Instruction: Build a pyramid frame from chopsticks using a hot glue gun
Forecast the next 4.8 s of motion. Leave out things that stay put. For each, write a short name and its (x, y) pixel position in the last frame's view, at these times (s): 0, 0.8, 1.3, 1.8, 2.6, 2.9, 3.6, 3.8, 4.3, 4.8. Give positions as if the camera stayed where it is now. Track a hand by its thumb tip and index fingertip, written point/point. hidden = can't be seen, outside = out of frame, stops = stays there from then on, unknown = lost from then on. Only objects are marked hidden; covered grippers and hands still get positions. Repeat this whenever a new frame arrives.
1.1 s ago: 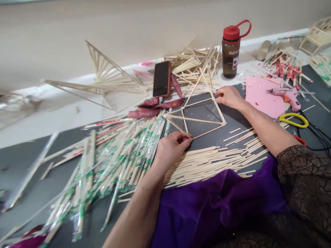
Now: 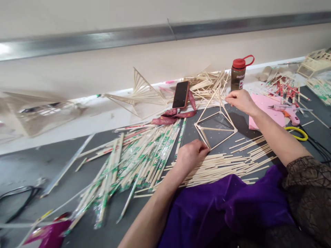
pink hot glue gun: (288, 111) (288, 111) (288, 111) (288, 111) (288, 111) (288, 111) (288, 111) (288, 111) (289, 110) (290, 91)
left hand: (206, 148)/(206, 152) (214, 95)/(218, 85) (216, 92)/(219, 89) (218, 92)/(221, 87) (217, 92)/(218, 88) (217, 93)/(219, 87) (219, 93)/(219, 85) (218, 94)/(219, 86) (220, 93)/(220, 88) (219, 95)/(219, 90)
right hand: (228, 100)/(226, 103) (224, 108)/(224, 112) (223, 108)/(223, 112) (224, 108)/(224, 111) (222, 108)/(223, 112) (223, 109)/(223, 112) (227, 107)/(227, 108) (264, 105)/(263, 109) (291, 114)/(293, 116) (293, 96)/(289, 96)

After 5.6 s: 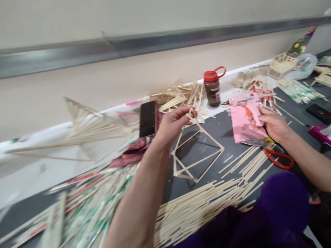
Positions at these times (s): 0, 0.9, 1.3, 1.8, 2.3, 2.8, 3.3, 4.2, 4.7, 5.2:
pink hot glue gun: (248, 105) (231, 115) (233, 109) (224, 111) stops
left hand: (195, 117)/(195, 112) (194, 118)/(196, 113) (194, 118)/(196, 116) (196, 119)/(199, 115) (197, 118)/(198, 118) (197, 117)/(196, 119) (197, 117)/(197, 120) (197, 118)/(200, 120) stops
right hand: (254, 120)/(248, 112) (235, 123)/(234, 121) (238, 112)/(234, 116) (220, 121)/(221, 118) (218, 123)/(219, 120) (218, 125)/(223, 130) (218, 126)/(221, 126) stops

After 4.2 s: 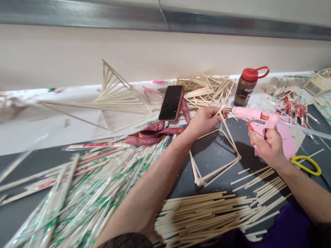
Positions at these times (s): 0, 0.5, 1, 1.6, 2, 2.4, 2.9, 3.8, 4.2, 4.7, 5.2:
pink hot glue gun: (257, 118) (257, 118) (257, 117) (256, 118) (256, 118) (257, 118) (257, 117) (256, 118) (294, 115) (306, 129) (298, 130)
right hand: (249, 133)/(251, 134) (249, 133)/(250, 134) (249, 133)/(250, 133) (249, 133)/(250, 134) (249, 134)/(249, 133) (249, 133)/(250, 133) (250, 133)/(250, 134) (250, 133)/(251, 135) (289, 127)/(287, 129) (300, 130)/(300, 133) (292, 135)/(305, 144)

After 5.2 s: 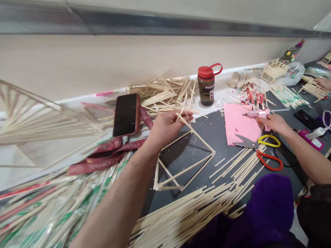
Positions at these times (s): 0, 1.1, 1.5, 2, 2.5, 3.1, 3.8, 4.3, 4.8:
left hand: (193, 116)/(194, 116) (189, 119)/(194, 119) (189, 119)/(196, 118) (187, 119)/(193, 118) (187, 119)/(192, 120) (186, 120)/(192, 119) (183, 112)/(187, 106) (182, 111)/(187, 108) (184, 110)/(185, 110)
right hand: (258, 120)/(268, 125) (190, 121)/(193, 125) stops

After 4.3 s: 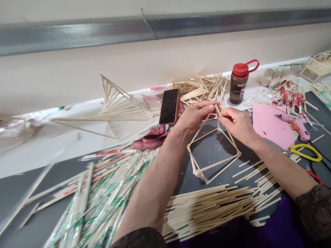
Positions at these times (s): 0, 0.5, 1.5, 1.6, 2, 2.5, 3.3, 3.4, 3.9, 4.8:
left hand: (216, 106)/(218, 104) (218, 106)/(217, 106) (217, 106)/(217, 105) (217, 106)/(218, 104) (214, 105)/(219, 106) (216, 106)/(218, 107) (215, 107)/(217, 107) (215, 107)/(217, 107) (215, 106)/(218, 106) (192, 176)/(187, 164)
right hand: (219, 118)/(222, 122) (219, 118)/(222, 122) (219, 118)/(221, 123) (219, 118)/(221, 123) (218, 118)/(218, 122) (217, 118)/(220, 123) (217, 117)/(221, 123) (218, 117)/(221, 123) (217, 118)/(220, 122) (227, 119)/(231, 127)

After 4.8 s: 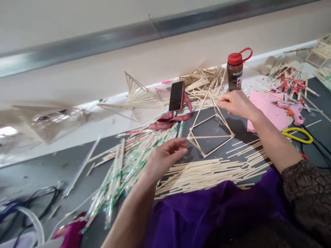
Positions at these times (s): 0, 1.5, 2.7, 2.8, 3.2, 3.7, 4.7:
chopstick pyramid frame: (210, 129) (200, 124) (189, 119) (190, 120) (205, 121) stops
left hand: (189, 148)/(187, 141) (190, 148)/(190, 148) (189, 147)/(188, 145) (189, 147)/(189, 145) (193, 146)/(194, 145) (196, 148)/(197, 149) (197, 149)/(197, 147)
right hand: (219, 104)/(222, 110) (221, 110)/(217, 114) (225, 93)/(231, 97) (240, 71)/(246, 81) (322, 80)/(307, 71) (220, 101)/(221, 107) (223, 119)/(227, 122)

